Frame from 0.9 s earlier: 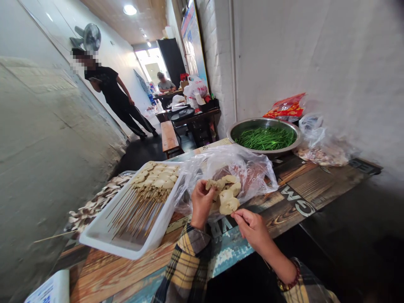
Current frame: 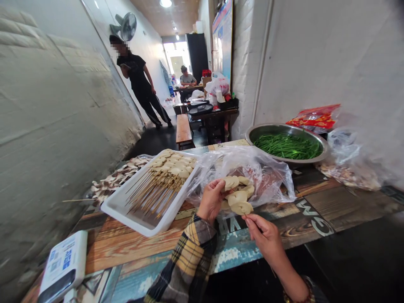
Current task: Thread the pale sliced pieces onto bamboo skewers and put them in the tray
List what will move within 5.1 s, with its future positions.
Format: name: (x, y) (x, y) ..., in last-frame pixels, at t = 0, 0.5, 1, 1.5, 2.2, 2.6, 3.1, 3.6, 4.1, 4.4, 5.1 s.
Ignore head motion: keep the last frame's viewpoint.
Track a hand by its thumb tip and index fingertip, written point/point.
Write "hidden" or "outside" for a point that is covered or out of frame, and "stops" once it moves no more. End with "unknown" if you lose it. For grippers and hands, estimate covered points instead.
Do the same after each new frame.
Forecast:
left hand: (227, 181)/(228, 183) (227, 181)/(228, 185) (226, 183)/(226, 184) (228, 183)/(227, 187) (227, 182)/(228, 183) (228, 183)/(229, 184) (230, 183)/(229, 186) (231, 185)/(231, 184) (235, 185)/(230, 185) (234, 185)/(232, 180) (238, 188)/(231, 186)

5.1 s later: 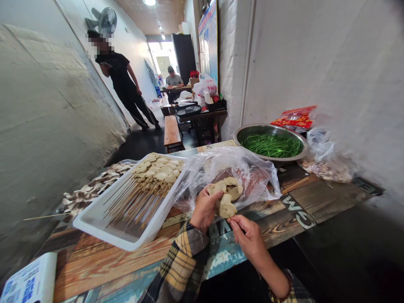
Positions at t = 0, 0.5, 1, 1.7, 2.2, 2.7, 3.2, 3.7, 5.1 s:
bamboo skewer with pale slices: (227, 208) (229, 206) (229, 206) (228, 205) (231, 203) (233, 200) (232, 200) (234, 201) (230, 207)
left hand: (226, 191)/(220, 189) (220, 185)/(225, 184) (224, 187)/(225, 185) (221, 185)/(222, 183) (221, 184)/(227, 182) (230, 190)/(234, 189) (230, 190)/(233, 191) (232, 193)/(233, 198) (218, 184)/(219, 184)
right hand: (231, 221)/(227, 226) (234, 217)/(229, 221) (234, 218)/(229, 222) (235, 218)/(230, 222) (237, 216)/(233, 220) (237, 214)/(232, 218) (237, 215)/(233, 221) (238, 214)/(234, 220) (236, 218)/(231, 224)

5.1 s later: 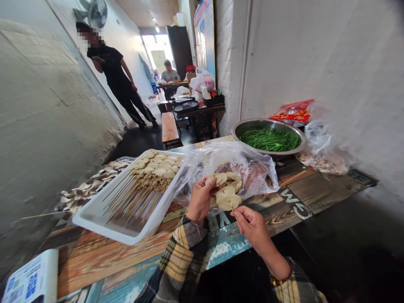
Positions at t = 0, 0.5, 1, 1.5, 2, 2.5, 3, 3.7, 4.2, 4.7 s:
bamboo skewer with pale slices: (229, 200) (228, 200) (230, 201) (229, 200) (229, 201) (230, 200) (231, 200) (233, 198) (238, 193) (252, 190)
pale round slice: (218, 179) (219, 180) (222, 182) (222, 181) (222, 181) (223, 182) (225, 182) (228, 182) (231, 180) (247, 176)
left hand: (217, 178)/(218, 178) (218, 179)/(219, 178) (222, 182)/(222, 182) (222, 181)/(221, 180) (224, 183)/(221, 181) (224, 183)/(223, 181) (225, 182)/(229, 182) (225, 181)/(231, 179) (234, 189)/(233, 193) (210, 175)/(212, 176)
right hand: (234, 211)/(230, 217) (234, 212)/(231, 218) (235, 210)/(231, 217) (234, 211)/(231, 218) (234, 210)/(231, 217) (235, 210)/(231, 216) (236, 209)/(231, 215) (238, 207)/(233, 212) (240, 203)/(236, 208) (256, 202)/(251, 203)

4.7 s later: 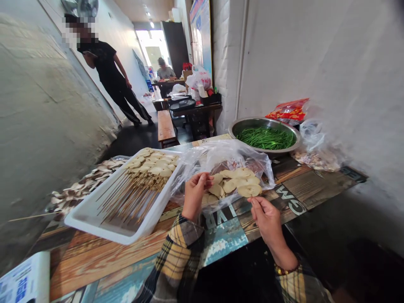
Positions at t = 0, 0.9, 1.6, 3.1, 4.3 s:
bamboo skewer with pale slices: (249, 188) (254, 186) (253, 186) (238, 197) (229, 204)
pale round slice: (244, 174) (249, 173) (248, 173) (229, 183) (220, 193)
pale round slice: hidden hidden (207, 185) (211, 178) (207, 176)
left hand: (207, 174)/(209, 175) (210, 188)/(212, 182) (204, 175)/(203, 179) (210, 181)/(208, 179) (206, 179)/(204, 174)
right hand: (253, 200)/(248, 201) (258, 198)/(252, 199) (257, 199)/(252, 200) (245, 207)/(241, 211) (238, 215)/(236, 221)

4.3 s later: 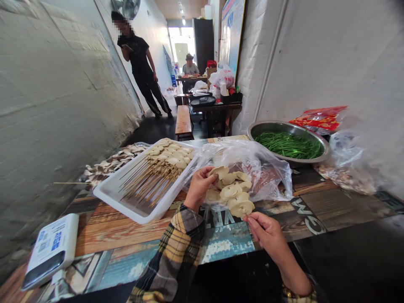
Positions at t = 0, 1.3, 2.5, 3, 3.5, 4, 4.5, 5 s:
pale round slice: (220, 173) (222, 175) (225, 177) stops
left hand: (220, 176)/(217, 170) (225, 178)/(223, 174) (222, 177)/(222, 176) (223, 179)/(222, 179) (222, 178)/(222, 178) (223, 178)/(222, 179) stops

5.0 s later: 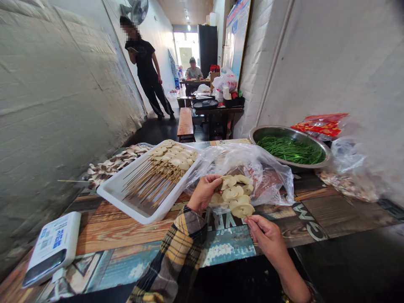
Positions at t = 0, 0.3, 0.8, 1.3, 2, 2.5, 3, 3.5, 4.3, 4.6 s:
bamboo skewer with pale slices: (241, 206) (241, 206) (241, 205) (239, 205) (241, 203) (242, 202) (241, 204) (235, 200) (234, 201) (238, 196)
pale round slice: (233, 194) (233, 193) (234, 193) (233, 193) (235, 191) (235, 191) (234, 191) (230, 187) (231, 188) (234, 184)
right hand: (248, 221)/(243, 225) (247, 220)/(243, 226) (247, 218)/(244, 225) (246, 218)/(244, 227) (248, 216)/(244, 222) (249, 215)/(244, 221) (247, 216)/(242, 222) (243, 217)/(238, 221) (242, 217)/(239, 221) (247, 213)/(242, 217)

